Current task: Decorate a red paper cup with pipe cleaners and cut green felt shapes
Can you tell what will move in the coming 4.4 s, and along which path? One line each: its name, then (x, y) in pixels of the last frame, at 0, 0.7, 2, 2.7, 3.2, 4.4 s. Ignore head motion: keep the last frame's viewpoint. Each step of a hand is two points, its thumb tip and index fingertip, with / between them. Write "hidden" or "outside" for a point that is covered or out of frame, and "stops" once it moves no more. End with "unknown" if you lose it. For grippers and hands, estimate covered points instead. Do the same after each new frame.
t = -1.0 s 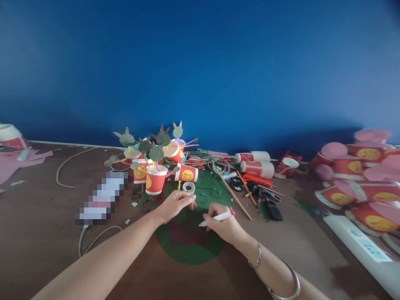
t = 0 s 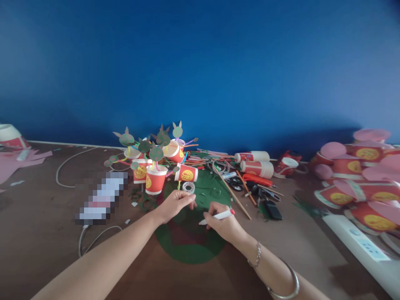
left hand: (196, 196)/(193, 211) (196, 195)/(193, 211) (190, 188)/(190, 207) (182, 179)/(188, 193) stops

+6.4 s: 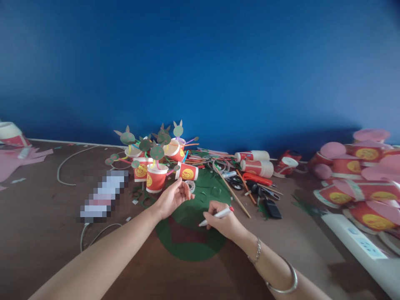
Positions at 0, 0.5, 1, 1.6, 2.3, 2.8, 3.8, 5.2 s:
right hand: (205, 213)/(211, 219) (208, 206)/(204, 207) (208, 204)/(208, 208) (206, 217)/(206, 222) (204, 217)/(205, 223) (202, 220)/(203, 225) (203, 218)/(204, 222) (205, 217)/(206, 222)

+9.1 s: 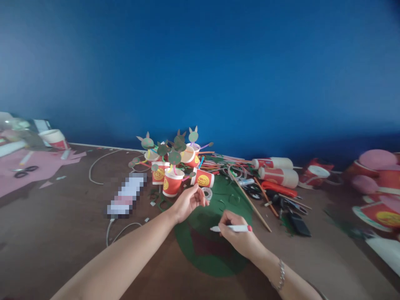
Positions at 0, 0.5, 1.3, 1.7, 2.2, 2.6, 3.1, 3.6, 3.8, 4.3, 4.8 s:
left hand: (198, 184)/(202, 198) (198, 184)/(202, 198) (198, 184)/(202, 197) (198, 184)/(202, 197) (197, 183)/(203, 197) (198, 184)/(203, 197) (203, 188)/(202, 203) stops

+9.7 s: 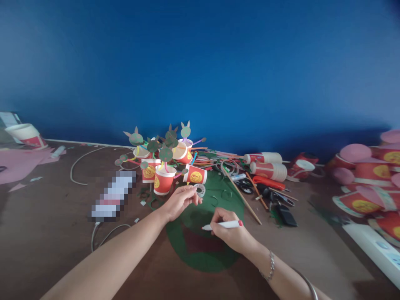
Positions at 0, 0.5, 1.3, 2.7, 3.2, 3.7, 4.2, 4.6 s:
white marker with red end: (223, 225) (222, 226) (236, 207) (214, 213) stops
right hand: (214, 224)/(214, 229) (214, 225)/(214, 229) (226, 198)/(222, 202) (200, 208)/(208, 215) stops

